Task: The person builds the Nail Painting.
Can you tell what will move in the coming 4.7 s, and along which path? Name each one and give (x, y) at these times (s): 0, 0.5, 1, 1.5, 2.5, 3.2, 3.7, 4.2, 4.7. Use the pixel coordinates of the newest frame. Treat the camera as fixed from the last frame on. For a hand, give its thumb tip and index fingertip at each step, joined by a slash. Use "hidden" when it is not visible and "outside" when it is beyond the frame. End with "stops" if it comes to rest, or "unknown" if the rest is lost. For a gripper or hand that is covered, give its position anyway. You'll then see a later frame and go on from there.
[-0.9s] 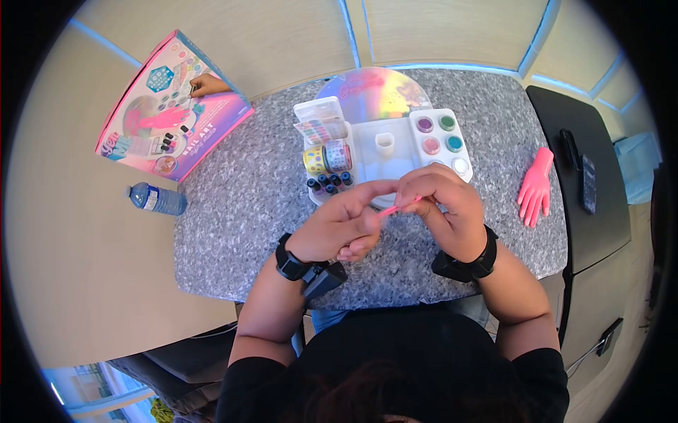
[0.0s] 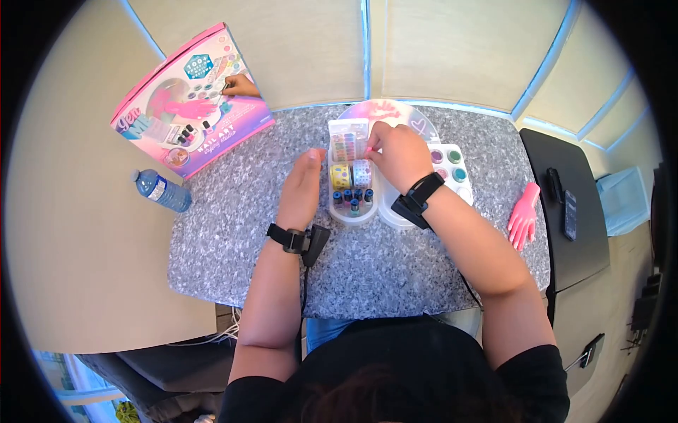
small pink nail tool: (370, 150) (382, 161) stops
pink practice hand: (523, 215) (527, 199) (499, 174) (420, 171) (420, 186) stops
holographic semicircular backdrop panel: (383, 114) (383, 114) (383, 114) (383, 114) (383, 114) (402, 117) (410, 133) (412, 139) (415, 139)
left hand: (311, 148)/(322, 148) (320, 154)/(328, 153) (340, 180)/(335, 156) (344, 180)/(337, 156) (315, 129)/(320, 125) (336, 146)/(341, 133) (338, 151)/(346, 142) (334, 146)/(342, 139) (325, 142)/(324, 146)
right hand: (369, 149)/(377, 147) (505, 200)/(530, 179) (503, 192)/(504, 153) (414, 194)/(427, 157) (489, 113)/(457, 124) (457, 136)/(451, 136) (471, 151)/(465, 150) (470, 154)/(465, 148) (483, 160)/(476, 135)

